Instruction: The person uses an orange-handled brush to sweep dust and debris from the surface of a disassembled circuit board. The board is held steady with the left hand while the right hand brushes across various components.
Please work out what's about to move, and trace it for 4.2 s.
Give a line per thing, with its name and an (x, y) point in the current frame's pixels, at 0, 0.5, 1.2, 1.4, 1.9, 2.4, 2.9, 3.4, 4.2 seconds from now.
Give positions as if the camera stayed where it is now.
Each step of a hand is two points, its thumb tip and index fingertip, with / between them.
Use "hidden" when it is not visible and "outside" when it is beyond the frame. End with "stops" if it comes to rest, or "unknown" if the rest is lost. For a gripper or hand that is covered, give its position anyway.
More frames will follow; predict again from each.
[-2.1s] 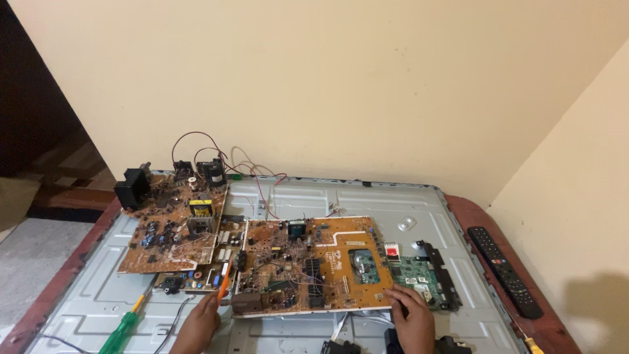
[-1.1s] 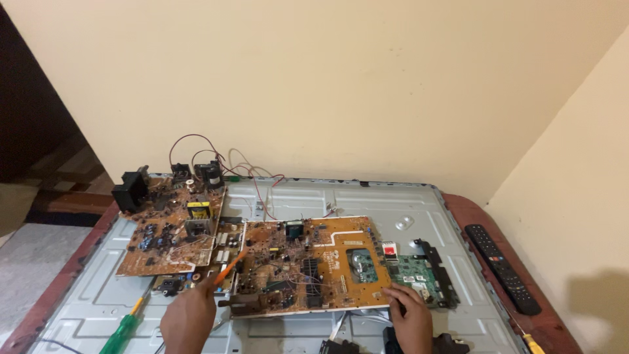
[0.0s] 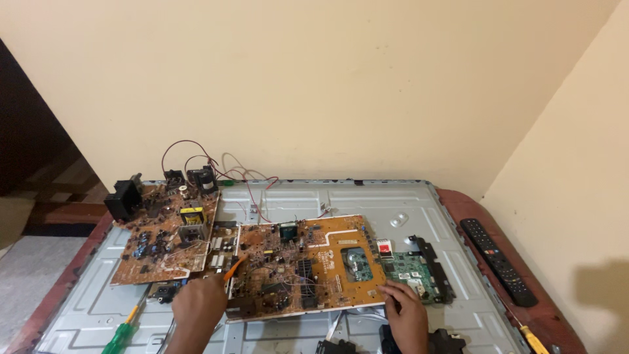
orange-handled brush: (229, 274) (226, 284) (218, 294) (207, 307) (207, 311) (232, 290) (231, 284) (237, 282) (257, 275)
left hand: (217, 283)/(217, 287) (212, 295)/(216, 286) (203, 310)/(206, 298) (186, 325)/(190, 315) (190, 328)/(194, 319) (215, 295)/(219, 290) (218, 290)/(224, 283) (228, 286)/(233, 281) (243, 277)/(247, 274)

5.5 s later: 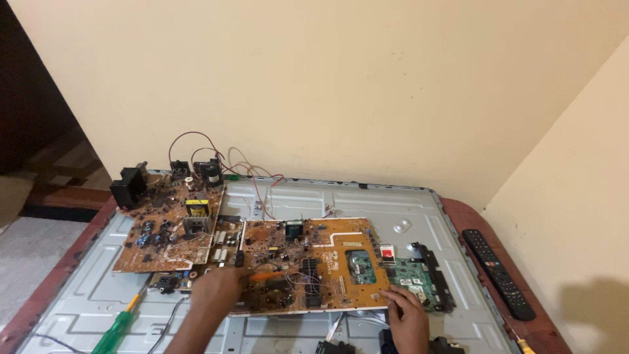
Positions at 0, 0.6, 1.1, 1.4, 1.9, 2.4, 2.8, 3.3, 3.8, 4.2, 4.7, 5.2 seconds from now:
orange-handled brush: (258, 277) (251, 280) (255, 281) (232, 283) (225, 282) (248, 275) (269, 271) (224, 281) (243, 277) (247, 273) (230, 283) (213, 294)
left hand: (240, 278)/(249, 274) (235, 281)/(242, 275) (241, 280)/(244, 280) (220, 282)/(223, 280) (213, 281)/(215, 278) (239, 276)/(242, 273) (253, 275)/(261, 275) (213, 284)/(215, 281) (228, 283)/(233, 277) (237, 278)/(241, 270) (216, 288)/(220, 281) (195, 301)/(198, 295)

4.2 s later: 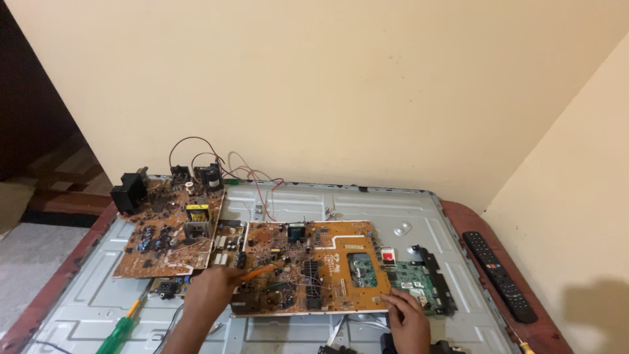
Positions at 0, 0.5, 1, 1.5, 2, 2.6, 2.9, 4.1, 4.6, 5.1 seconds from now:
orange-handled brush: (250, 275) (233, 286) (216, 296) (232, 249) (256, 240) (254, 246) (265, 246) (284, 268) (279, 299) (276, 297)
left hand: (239, 280)/(244, 273) (219, 290)/(223, 283) (198, 303)/(201, 297) (217, 257)/(224, 246) (249, 245)/(248, 248) (242, 247)/(249, 246) (251, 254)/(262, 247) (281, 286)/(276, 283) (267, 329)/(272, 304) (265, 328)/(269, 299)

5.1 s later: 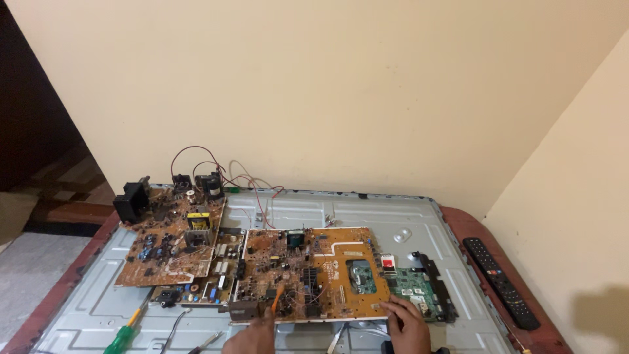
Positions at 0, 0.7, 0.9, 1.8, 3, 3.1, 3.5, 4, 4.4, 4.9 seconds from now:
orange-handled brush: (275, 306) (249, 290) (258, 272) (256, 280) (256, 283) (259, 283) (247, 269) (253, 262) (256, 270) (249, 276)
left hand: (265, 338)/(268, 309) (240, 309)/(243, 296) (250, 281)/(249, 279) (251, 297)/(248, 299) (245, 303)/(246, 301) (245, 301)/(243, 302) (244, 275)/(241, 278) (249, 275)/(246, 279) (249, 281)/(245, 282) (239, 288)/(239, 288)

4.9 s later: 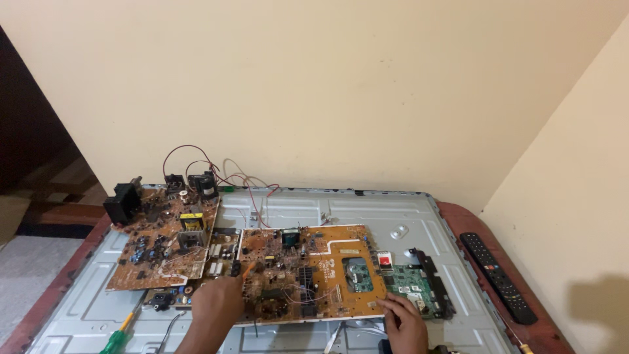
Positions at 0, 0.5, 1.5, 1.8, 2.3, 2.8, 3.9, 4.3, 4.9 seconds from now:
orange-handled brush: (245, 275) (243, 281) (244, 285) (235, 288) (224, 291) (233, 287) (242, 283) stops
left hand: (235, 288)/(235, 288) (231, 290)/(234, 290) (223, 289)/(234, 282) (215, 290)/(228, 284) (206, 296)/(217, 290) (216, 293)/(224, 287) (225, 291)/(236, 284) (224, 294)/(233, 290) (226, 293)/(238, 284)

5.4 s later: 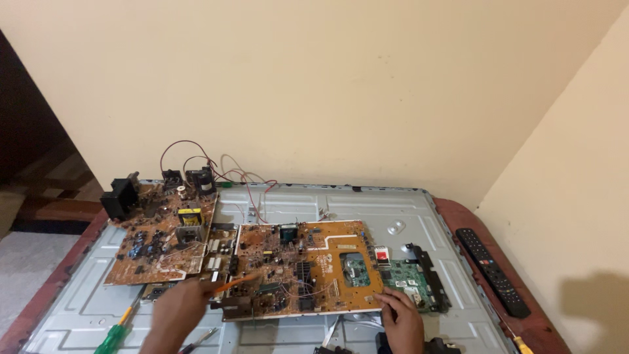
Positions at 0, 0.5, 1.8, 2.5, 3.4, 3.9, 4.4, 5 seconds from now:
orange-handled brush: (224, 287) (211, 300) (210, 291) (223, 280) (241, 270) (235, 280) (248, 271) (248, 265)
left hand: (212, 293)/(220, 288) (196, 304)/(204, 296) (193, 298)/(200, 288) (210, 291)/(214, 287) (228, 279)/(231, 280) (232, 284)/(234, 280) (242, 276)/(244, 271) (242, 268)/(244, 262)

